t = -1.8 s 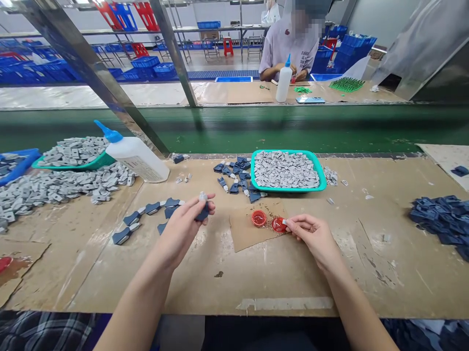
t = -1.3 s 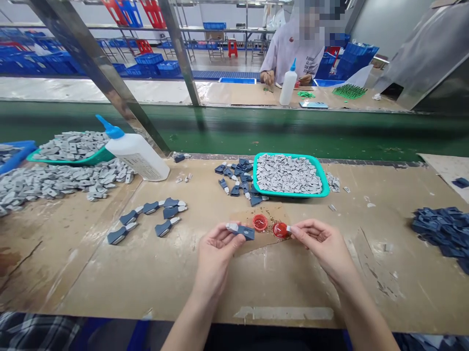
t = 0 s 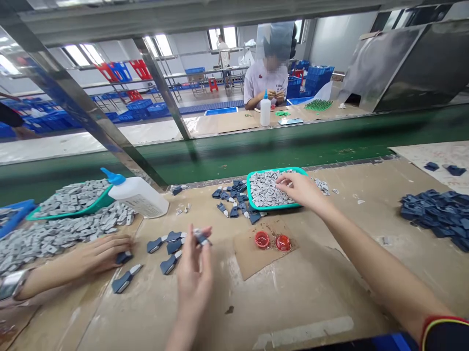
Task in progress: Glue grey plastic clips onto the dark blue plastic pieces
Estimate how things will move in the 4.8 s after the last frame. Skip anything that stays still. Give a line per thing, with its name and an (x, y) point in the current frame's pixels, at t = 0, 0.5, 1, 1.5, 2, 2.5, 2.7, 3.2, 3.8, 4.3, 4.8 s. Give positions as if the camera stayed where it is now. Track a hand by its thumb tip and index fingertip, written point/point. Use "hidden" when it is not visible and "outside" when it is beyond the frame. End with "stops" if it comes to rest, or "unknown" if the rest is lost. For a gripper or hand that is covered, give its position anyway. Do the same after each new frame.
dark blue plastic piece: (201, 238) (178, 232) (159, 228) stops
dark blue plastic piece: hidden hidden (224, 213) (235, 240) (245, 244) (275, 251) (276, 253) (277, 258) (225, 245) (153, 238) hidden
small grey plastic clip: hidden hidden (291, 205) (291, 239) (291, 239) (284, 249) (282, 251) hidden hidden hidden hidden
left hand: (211, 244)/(194, 223) (161, 232)/(159, 214) (223, 213)/(226, 212) (232, 238)/(228, 227) (248, 246)/(241, 237) (278, 257)/(272, 247) (278, 258)/(275, 250) (278, 262)/(277, 253) (225, 247)/(219, 232) (161, 248)/(161, 226) (213, 204)/(217, 190)
right hand: (276, 189)/(275, 189) (272, 191)/(272, 192) (290, 208)/(288, 209) (291, 237)/(293, 240) (291, 238)/(295, 242) (285, 245)/(289, 250) (281, 248)/(288, 251) (277, 252)/(283, 253) (275, 185)/(274, 193) (268, 188)/(264, 188) (283, 199)/(277, 196)

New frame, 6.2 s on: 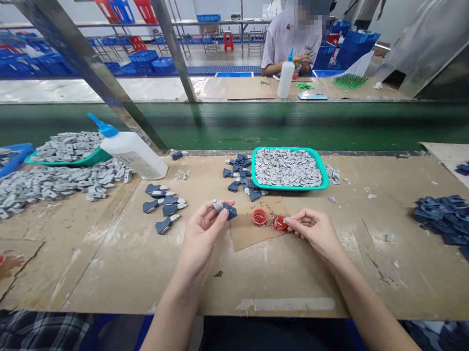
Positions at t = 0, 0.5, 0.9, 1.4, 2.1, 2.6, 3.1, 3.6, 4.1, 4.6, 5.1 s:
dark blue plastic piece: (228, 210) (249, 219) (271, 228) (267, 229) (153, 225) hidden hidden hidden hidden hidden hidden
dark blue plastic piece: hidden hidden hidden hidden hidden hidden (221, 187) (208, 195) (252, 218) (264, 230) (257, 228)
small grey plastic clip: (286, 220) (292, 221) (281, 229) hidden hidden hidden hidden hidden hidden hidden hidden
small grey plastic clip: hidden hidden hidden hidden hidden hidden (288, 218) (286, 222) (294, 222) (274, 230) hidden
left hand: (228, 211)/(226, 204) (249, 222)/(243, 213) (273, 233)/(268, 220) (272, 237)/(267, 215) (154, 225)/(129, 212) (204, 196)/(200, 182) (230, 189)/(225, 178) (201, 192)/(208, 188) (250, 222)/(245, 213) (267, 235)/(261, 221) (268, 240)/(264, 219)
right hand: (284, 219)/(290, 224) (292, 218)/(297, 225) (281, 226)/(287, 232) (268, 229)/(268, 223) (278, 165)/(281, 167) (292, 164)/(289, 171) (287, 217)/(289, 222) (285, 220)/(287, 225) (295, 217)/(301, 214) (272, 227)/(286, 222) (261, 231)/(273, 230)

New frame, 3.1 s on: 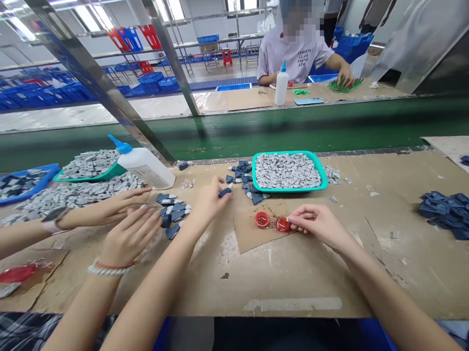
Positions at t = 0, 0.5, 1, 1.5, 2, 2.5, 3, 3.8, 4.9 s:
dark blue plastic piece: (224, 192) (214, 197) (251, 214) (258, 226) (251, 225) (162, 223) (152, 219) stops
dark blue plastic piece: hidden hidden hidden hidden hidden hidden hidden (220, 200) (263, 226)
small grey plastic clip: (289, 218) (287, 222) (293, 222) (273, 229) hidden hidden hidden hidden hidden
small grey plastic clip: hidden hidden hidden hidden hidden hidden (287, 171) (287, 221) (273, 229)
left hand: (233, 194)/(228, 184) (206, 197)/(212, 194) (252, 223)/(247, 215) (267, 235)/(261, 222) (269, 239)/(264, 220) (175, 228)/(170, 212) (214, 188)/(220, 179) (217, 198)/(220, 193) (269, 229)/(262, 219)
right hand: (288, 218)/(291, 223) (285, 220)/(289, 225) (292, 216)/(299, 214) (271, 226)/(285, 221) (261, 230)/(273, 230) (285, 168)/(286, 170) (287, 170)/(286, 175) (288, 221)/(288, 224) (275, 227)/(275, 229)

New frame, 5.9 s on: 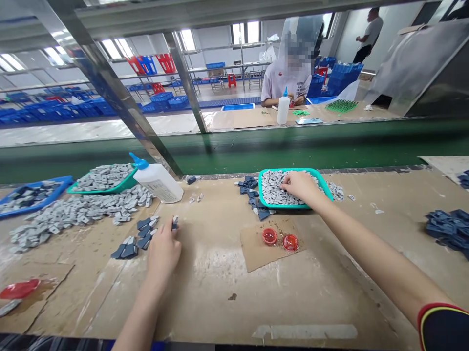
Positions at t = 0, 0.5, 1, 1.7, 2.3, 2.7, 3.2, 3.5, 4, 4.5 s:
dark blue plastic piece: hidden hidden (226, 185) (245, 231) (272, 247) (274, 247) (276, 238) (228, 228) (179, 219) (187, 227)
small grey plastic clip: hidden hidden (309, 239) (296, 238) (281, 248) (281, 249) hidden hidden hidden hidden
left hand: (173, 234)/(175, 217) (236, 185)/(231, 177) (237, 185)/(232, 187) (246, 231)/(241, 226) (278, 254)/(268, 242) (280, 252)/(273, 242) (286, 249)/(279, 228) (231, 231)/(230, 216) (180, 222)/(182, 208) (247, 203)/(244, 198)
right hand: (282, 186)/(285, 188) (298, 201)/(300, 207) (312, 235)/(308, 241) (297, 237)/(299, 241) (283, 245)/(285, 249) (282, 245)/(282, 247) (282, 243)/(287, 252) (306, 191)/(306, 191) (311, 191)/(310, 195) (318, 186)/(313, 186)

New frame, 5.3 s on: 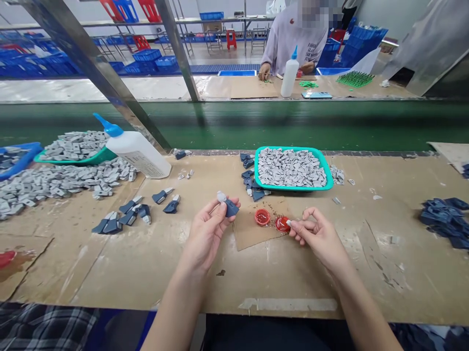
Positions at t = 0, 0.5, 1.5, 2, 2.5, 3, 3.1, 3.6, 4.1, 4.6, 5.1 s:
dark blue plastic piece: (229, 206) (248, 221) (261, 225) (154, 196) hidden hidden hidden hidden hidden hidden hidden
dark blue plastic piece: hidden hidden hidden hidden (248, 183) (213, 180) (215, 188) (246, 213) (277, 233) (276, 238) (229, 221)
small grey plastic clip: hidden hidden hidden hidden (305, 192) (289, 221) (289, 224) (296, 224) (287, 234) (282, 239) hidden
left hand: (227, 204)/(230, 199) (250, 220)/(247, 210) (269, 234)/(264, 209) (162, 210)/(164, 192) (247, 190)/(252, 192) (208, 175)/(213, 175) (210, 182)/(215, 181) (247, 215)/(242, 205) (279, 237)/(276, 222) (272, 238)/(275, 226) (234, 229)/(225, 205)
right hand: (291, 221)/(304, 223) (295, 223)/(315, 229) (288, 206)/(297, 212) (294, 173)/(298, 174) (307, 189)/(300, 190) (290, 220)/(290, 224) (288, 220)/(290, 226) (297, 221)/(297, 227) (288, 231)/(290, 236) (281, 234)/(281, 234) (290, 182)/(289, 188)

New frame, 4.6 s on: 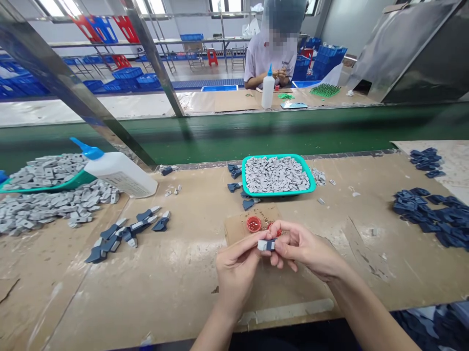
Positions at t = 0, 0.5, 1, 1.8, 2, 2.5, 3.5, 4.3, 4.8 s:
dark blue plastic piece: (268, 246) (222, 235) (149, 241) (166, 233) (171, 231) (185, 224) (185, 224) (185, 224) hidden
dark blue plastic piece: (234, 187) (234, 187) (234, 187) (226, 190) (213, 192) (232, 214) (262, 236) hidden hidden
left hand: (265, 246)/(265, 234) (227, 241)/(216, 219) (151, 249)/(154, 227) (231, 193)/(231, 186) (212, 196)/(213, 183) (235, 217)/(236, 208) (271, 249)/(266, 226) (179, 200)/(185, 186) (231, 185)/(234, 178)
right hand: (271, 241)/(272, 241) (276, 190)/(277, 195) (273, 180)/(274, 183) (284, 225)/(286, 225) (279, 227)/(283, 231) (284, 227)/(287, 230) (264, 242)/(268, 236) (274, 178)/(277, 179) (292, 185)/(290, 183)

